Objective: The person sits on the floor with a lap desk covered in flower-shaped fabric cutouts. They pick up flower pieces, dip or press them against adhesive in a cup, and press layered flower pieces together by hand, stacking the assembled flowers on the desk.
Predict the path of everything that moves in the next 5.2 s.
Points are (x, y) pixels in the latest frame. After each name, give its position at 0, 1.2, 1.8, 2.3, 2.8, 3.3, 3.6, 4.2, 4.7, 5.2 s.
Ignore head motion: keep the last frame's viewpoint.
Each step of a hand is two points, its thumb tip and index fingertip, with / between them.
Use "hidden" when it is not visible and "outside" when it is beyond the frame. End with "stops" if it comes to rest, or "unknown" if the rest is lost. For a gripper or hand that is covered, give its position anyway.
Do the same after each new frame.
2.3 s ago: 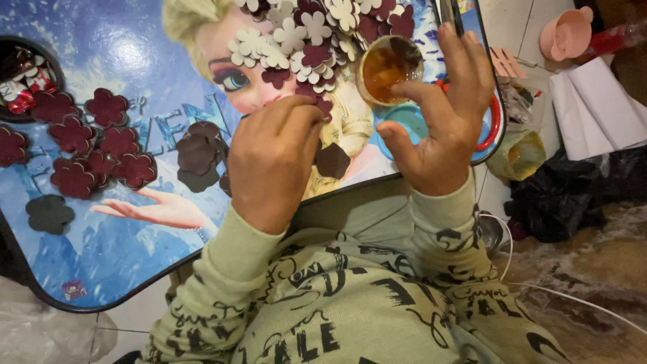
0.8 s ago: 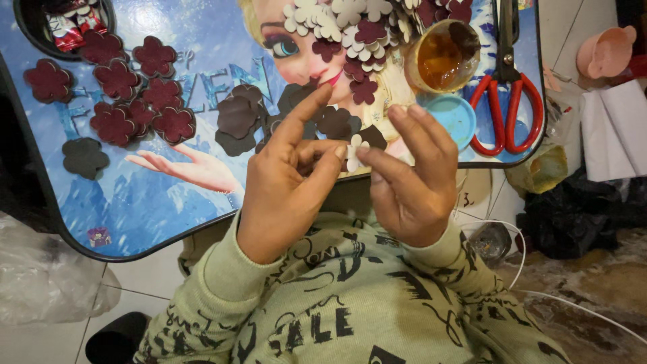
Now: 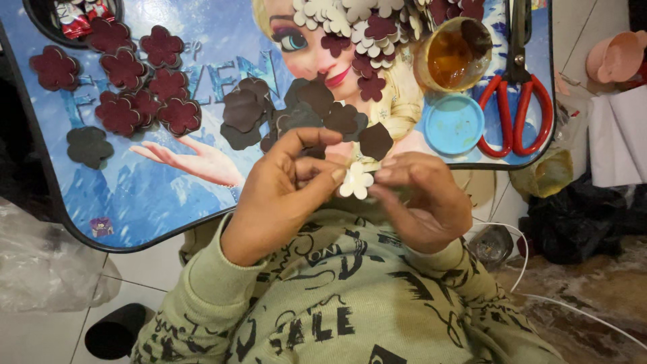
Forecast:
small maroon flower cutout with white back: (355, 181) (338, 187) (337, 174) (324, 168) (345, 169) (336, 170) (334, 169) (332, 166) (333, 169) (333, 172)
dark brown flower cutout: (298, 119) (305, 124) (301, 115) (287, 118) (329, 159) (332, 165) (331, 166) (331, 163) (332, 166) (333, 169)
left hand: (338, 173)/(337, 139) (314, 156)/(303, 134) (295, 123)/(286, 120) (260, 113)/(265, 114) (308, 154)/(320, 143) (315, 163)/(320, 126) (310, 160)/(313, 121) (324, 170)/(302, 116) stops
right hand: (371, 189)/(419, 160) (355, 186)/(368, 141) (350, 169)/(364, 113) (340, 165)/(372, 90) (364, 162)/(402, 77) (355, 163)/(400, 74) (354, 164)/(398, 78) (350, 164)/(393, 82) (353, 167)/(376, 88) (351, 173)/(378, 88)

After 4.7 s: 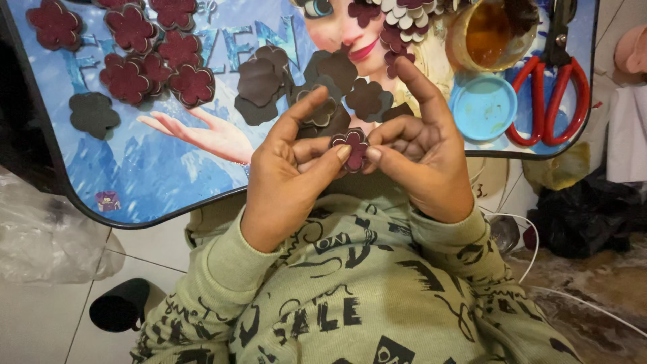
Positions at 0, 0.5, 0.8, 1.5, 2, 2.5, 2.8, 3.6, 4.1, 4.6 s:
left hand: (340, 151)/(319, 93) (342, 151)/(322, 92) (342, 150)/(320, 91) (349, 155)/(323, 90) (350, 159)/(320, 87) (349, 156)/(315, 84) (348, 156)/(316, 85) (348, 159)/(314, 83) (341, 149)/(310, 81) (340, 147)/(315, 83)
right hand: (375, 149)/(405, 64) (372, 156)/(406, 64) (375, 155)/(408, 67) (372, 148)/(406, 63) (369, 145)/(403, 70) (386, 143)/(410, 66) (374, 150)/(402, 69) (378, 141)/(404, 68) (391, 134)/(412, 65) (373, 144)/(409, 66)

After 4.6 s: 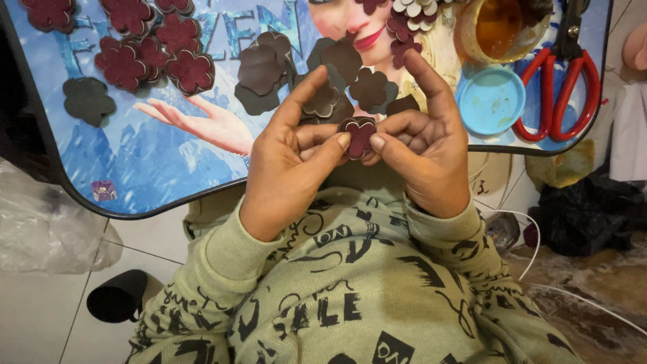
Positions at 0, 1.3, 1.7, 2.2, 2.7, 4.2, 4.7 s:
small maroon flower cutout with white back: (358, 139) (361, 142) (372, 142) (278, 101) (160, 50) stops
dark brown flower cutout: (357, 135) (360, 139) (371, 140) (278, 101) (160, 52) stops
small maroon flower cutout with white back: (403, 52) (403, 52) (403, 52) (403, 52) (403, 52) (399, 47) (397, 101)
left hand: (343, 139)/(318, 72) (352, 140)/(319, 70) (366, 150)/(348, 82) (190, 49)/outside (380, 44)/(388, 22) (400, 47)/(391, 27) (383, 92)/(380, 54)
right hand: (377, 137)/(415, 56) (399, 123)/(416, 53) (379, 155)/(421, 64) (408, 146)/(457, 72) (477, 64)/(525, 33) (478, 157)/(468, 112) (446, 145)/(435, 119)

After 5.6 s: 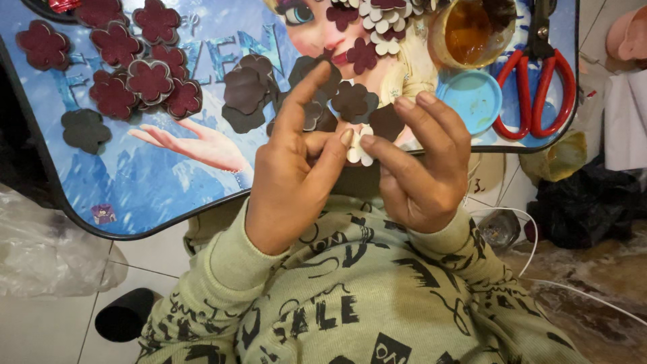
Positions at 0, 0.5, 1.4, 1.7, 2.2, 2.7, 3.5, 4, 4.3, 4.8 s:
small maroon flower cutout with white back: (359, 145) (355, 144) (353, 188) (351, 176) (340, 163) (328, 141) (323, 148) (338, 158) stops
dark brown flower cutout: hidden hidden (302, 108) (302, 108) (303, 102) (306, 107) (318, 111) (325, 114) (327, 126) (222, 53)
left hand: (346, 136)/(318, 66) (344, 136)/(315, 67) (334, 175)/(326, 155) (313, 137)/(301, 121) (305, 122)/(295, 117) (305, 117)/(296, 114) (247, 92)/(243, 91) (318, 121)/(308, 119) (321, 125)/(310, 121) (198, 81)/(198, 78)
right hand: (390, 156)/(372, 136) (394, 156)/(376, 136) (370, 190)/(404, 139) (367, 180)/(387, 131) (351, 166)/(364, 102) (338, 143)/(341, 81) (341, 148)/(351, 66) (357, 160)/(382, 77) (355, 163)/(371, 91) (356, 159)/(383, 75)

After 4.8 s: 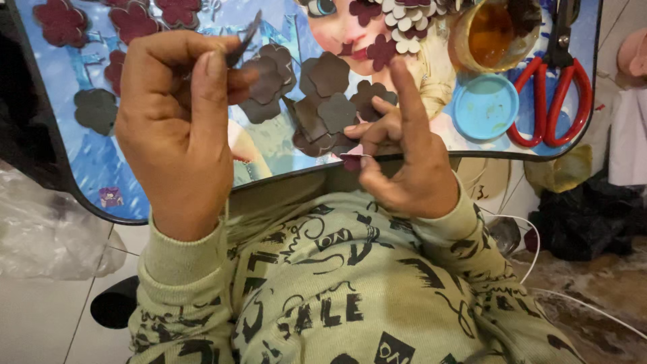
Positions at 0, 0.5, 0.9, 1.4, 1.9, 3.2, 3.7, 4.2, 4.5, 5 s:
small maroon flower cutout with white back: (352, 159) (382, 147) (363, 152) (361, 148) (360, 148) (362, 150) (365, 152) (368, 153) (367, 145) (367, 144)
dark brown flower cutout: (246, 38) (350, 126) (357, 142) (358, 144) (358, 144) (361, 147) (362, 149) (366, 150) (365, 143) (366, 142)
left hand: (220, 65)/(220, 63) (334, 135)/(311, 76) (337, 143)/(323, 87) (334, 140)/(320, 86) (349, 151)/(316, 82) (352, 155)/(318, 83) (354, 148)/(326, 85) (358, 159)/(331, 89) (357, 153)/(330, 89) (359, 153)/(328, 87)
right hand: (369, 157)/(406, 72) (399, 146)/(456, 62) (385, 150)/(428, 71) (383, 144)/(429, 68) (377, 145)/(426, 67) (380, 146)/(436, 67) (379, 159)/(432, 65) (390, 148)/(450, 65) (380, 159)/(439, 69) (377, 151)/(435, 68)

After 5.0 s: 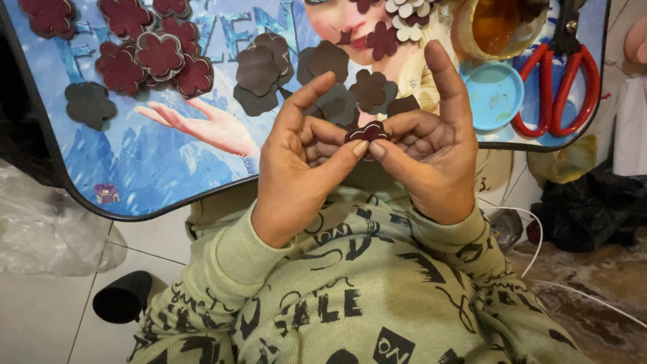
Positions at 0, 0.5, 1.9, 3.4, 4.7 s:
small maroon flower cutout with white back: (368, 136) (366, 153) (203, 41) stops
dark brown flower cutout: (367, 134) (365, 151) (204, 44) stops
small maroon flower cutout with white back: (382, 40) (382, 40) (388, 37) (368, 136) (371, 172)
left hand: (359, 145)/(327, 78) (357, 158)/(336, 88) (380, 59)/(376, 56) (345, 137)/(344, 140) (347, 159)/(354, 170)
right hand: (378, 143)/(438, 56) (373, 161)/(442, 59) (463, 71)/(511, 39) (389, 156)/(378, 138) (385, 173)/(427, 128)

